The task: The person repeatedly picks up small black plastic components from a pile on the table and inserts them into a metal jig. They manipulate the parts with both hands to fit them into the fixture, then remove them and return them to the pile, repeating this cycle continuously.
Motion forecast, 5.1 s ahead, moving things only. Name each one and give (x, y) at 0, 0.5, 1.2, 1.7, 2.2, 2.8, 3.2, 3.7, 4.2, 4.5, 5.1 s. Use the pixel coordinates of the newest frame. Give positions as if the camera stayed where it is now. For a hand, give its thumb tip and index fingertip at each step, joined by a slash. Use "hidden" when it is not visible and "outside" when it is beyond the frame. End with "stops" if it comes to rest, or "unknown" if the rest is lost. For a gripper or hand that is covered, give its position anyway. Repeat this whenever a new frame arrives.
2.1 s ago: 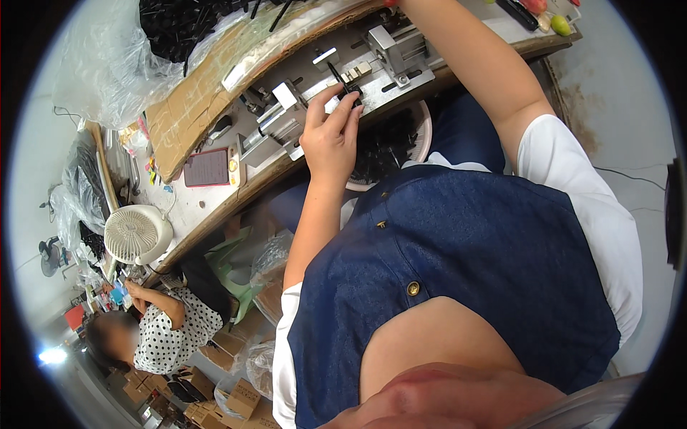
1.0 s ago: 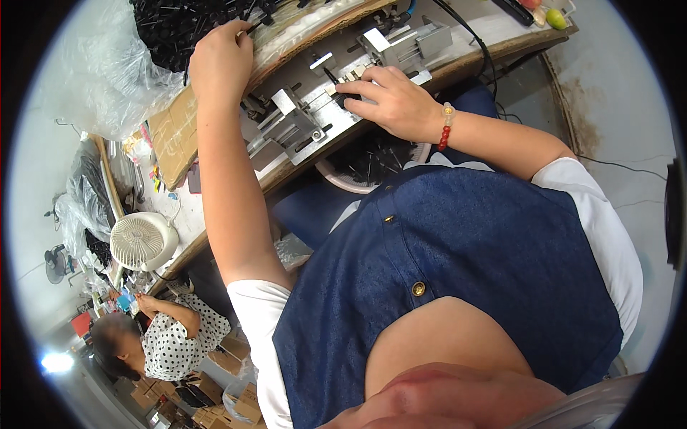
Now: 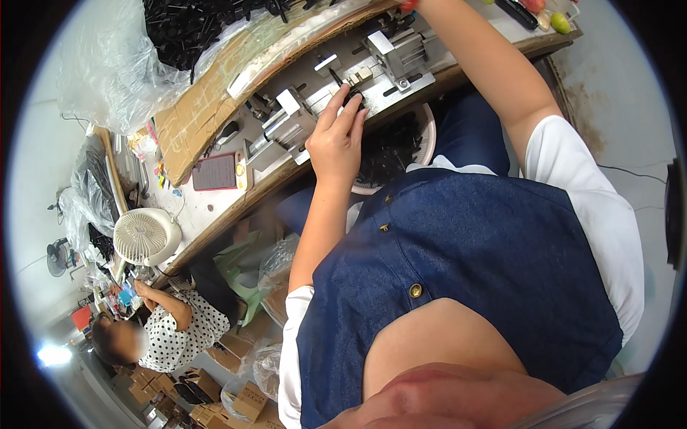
black plastic stem with round head: hidden hidden (269, 3) (236, 51) (343, 91) hidden hidden hidden hidden hidden hidden
black plastic stem with round head: hidden hidden hidden hidden hidden (353, 84) (337, 88) hidden hidden hidden hidden
black plastic stem with round head: hidden hidden hidden hidden hidden hidden (276, 18) (341, 95) (342, 90) (353, 106) hidden
black plastic stem with round head: hidden hidden hidden hidden hidden hidden hidden hidden hidden (374, 63) (335, 88)
left hand: (363, 111)/(358, 96) (273, 28)/(280, 12) (267, 7)/outside (264, 62)/(254, 47) (358, 114)/(354, 98) (310, 55)/(307, 36) (281, 23)/(284, 11) (350, 117)/(347, 102) (359, 112)/(354, 93) (336, 79)/(334, 61) (266, 14)/(262, 3)
right hand: outside (372, 114)/(357, 103) (356, 77)/(342, 60) outside outside (376, 105)/(366, 93) (366, 111)/(353, 103) outside outside (387, 76)/(373, 62) (363, 114)/(352, 103)

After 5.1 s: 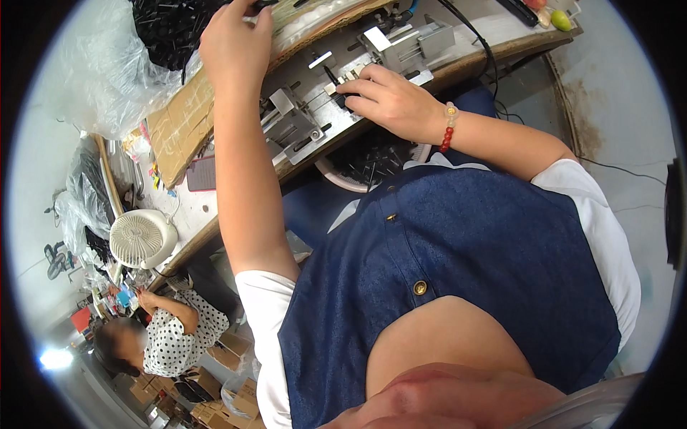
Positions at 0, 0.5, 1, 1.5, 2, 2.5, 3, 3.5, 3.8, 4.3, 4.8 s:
black plastic stem with round head: (261, 5) (343, 92) (351, 100) hidden hidden hidden hidden hidden hidden hidden hidden
black plastic stem with round head: hidden hidden (362, 14) (337, 84) hidden hidden hidden hidden hidden hidden hidden
black plastic stem with round head: hidden hidden hidden hidden (248, 6) (244, 29) stops
black plastic stem with round head: hidden hidden hidden hidden hidden hidden (166, 40) (256, 67) (324, 101) (338, 88) hidden
black plastic stem with round head: hidden hidden hidden hidden hidden hidden (351, 87) (337, 85) hidden hidden hidden
left hand: (263, 8)/outside (352, 117)/(351, 100) (334, 92)/(337, 69) outside/(236, 2) (250, 9)/(241, 1) (213, 23)/(219, 16) (158, 54)/(161, 43) (260, 85)/(247, 66) (335, 124)/(326, 107) (356, 113)/(354, 97) (269, 69)/(283, 40)
right hand: (364, 112)/(352, 101) outside (378, 37)/(361, 23) (365, 109)/(353, 103) outside outside (369, 105)/(361, 93) (360, 112)/(353, 97) outside (330, 2)/outside (374, 111)/(364, 100)

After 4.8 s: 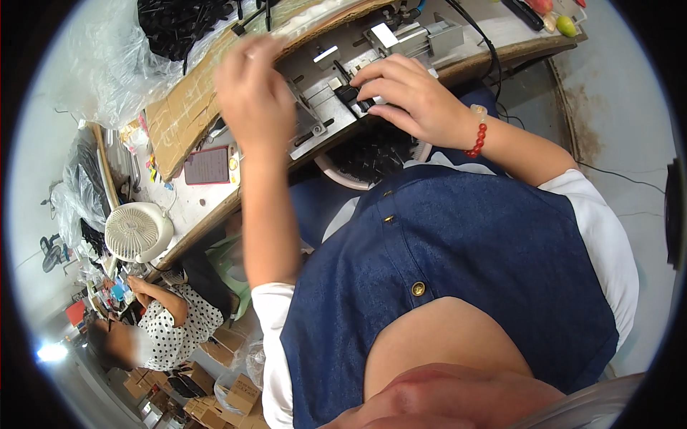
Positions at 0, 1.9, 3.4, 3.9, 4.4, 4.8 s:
left hand: (268, 64)/(284, 36) (254, 18)/(256, 10) (296, 39)/(294, 28) outside (349, 107)/(346, 90) (355, 106)/(353, 92)
right hand: (375, 109)/(366, 97) (368, 111)/(354, 102) (376, 97)/(365, 85) (370, 106)/(357, 99) outside outside

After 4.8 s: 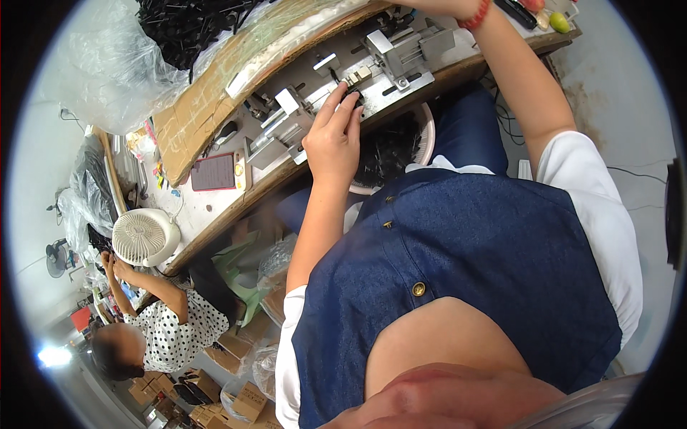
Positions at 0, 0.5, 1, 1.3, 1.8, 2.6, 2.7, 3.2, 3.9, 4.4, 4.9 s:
black plastic stem with round head: (345, 88) (340, 115) (368, 132) (428, 66) outside hidden hidden hidden (412, 4) (361, 129) (370, 142)
left hand: (356, 110)/(353, 97) (349, 144)/(353, 127) (371, 164)/(376, 147) (313, 193)/(303, 185) (159, 165)/(148, 160) (233, 231)/(224, 218) (238, 229)/(229, 215) (238, 241)/(229, 228) (324, 143)/(309, 109) (360, 137)/(351, 115) (367, 152)/(372, 146)
right hand: outside (370, 116)/(358, 105) (359, 110)/(354, 116) (415, 39)/(400, 46) outside outside outside outside (427, 2)/(456, 0) (366, 108)/(373, 111) (364, 115)/(345, 102)

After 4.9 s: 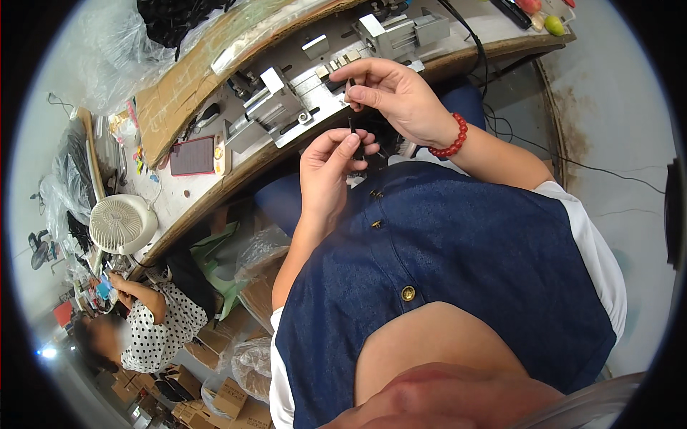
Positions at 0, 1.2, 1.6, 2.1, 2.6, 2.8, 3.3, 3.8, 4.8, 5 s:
black plastic stem with round head: (355, 124) (354, 125) (342, 110) (334, 86) (329, 67) (331, 62) (340, 87) hidden hidden hidden
black plastic stem with round head: hidden hidden hidden hidden hidden hidden (373, 39) (358, 72) (327, 65) (344, 87)
black plastic stem with round head: hidden hidden hidden hidden hidden hidden hidden hidden outside (203, 6)
left hand: (351, 137)/(357, 130) (351, 136)/(360, 132) (336, 132)/(334, 113) (347, 110)/(343, 94) (354, 95)/(349, 79) (357, 94)/(349, 72) (331, 67)/(324, 39) outside outside (189, 10)/(196, 2)
right hand: (351, 95)/(332, 82) (349, 110)/(346, 98) (335, 105)/(325, 81) outside outside outside (388, 51)/(376, 31) (371, 99)/(366, 86) (352, 100)/(343, 87) (347, 38)/(346, 20)

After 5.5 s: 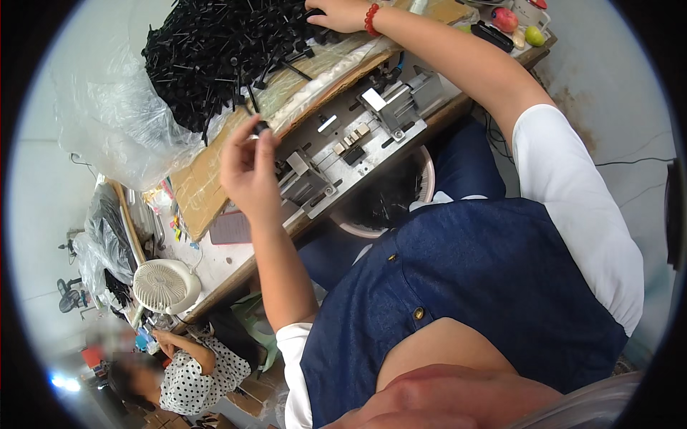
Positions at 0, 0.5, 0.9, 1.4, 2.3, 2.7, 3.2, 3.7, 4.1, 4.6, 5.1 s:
black plastic stem with round head: (258, 115) (351, 162) (343, 145) (351, 159) hidden hidden hidden hidden hidden hidden hidden
black plastic stem with round head: hidden hidden (349, 60) (354, 142) hidden hidden hidden hidden hidden hidden hidden
black plastic stem with round head: hidden hidden hidden hidden hidden hidden hidden (238, 100) (296, 126) (372, 165) (346, 146)
left hand: (265, 136)/(253, 121) (366, 181)/(359, 168) (363, 168)/(359, 152) (326, 155)/(328, 135) (355, 174)/(349, 160) (363, 167)/(357, 152) (251, 129)/(258, 102) (246, 100)/(242, 92) (313, 158)/(307, 145) (380, 186)/(378, 173) (363, 167)/(358, 151)
right hand: (308, 21)/(308, 10) (308, 12)/(309, 10) (355, 66)/(336, 46) (377, 161)/(366, 149) (331, 49)/(332, 38) outside/(333, 6) (377, 159)/(368, 150) (368, 167)/(359, 159) (303, 85)/(302, 77) (305, 63)/(305, 54) (337, 69)/(327, 52)

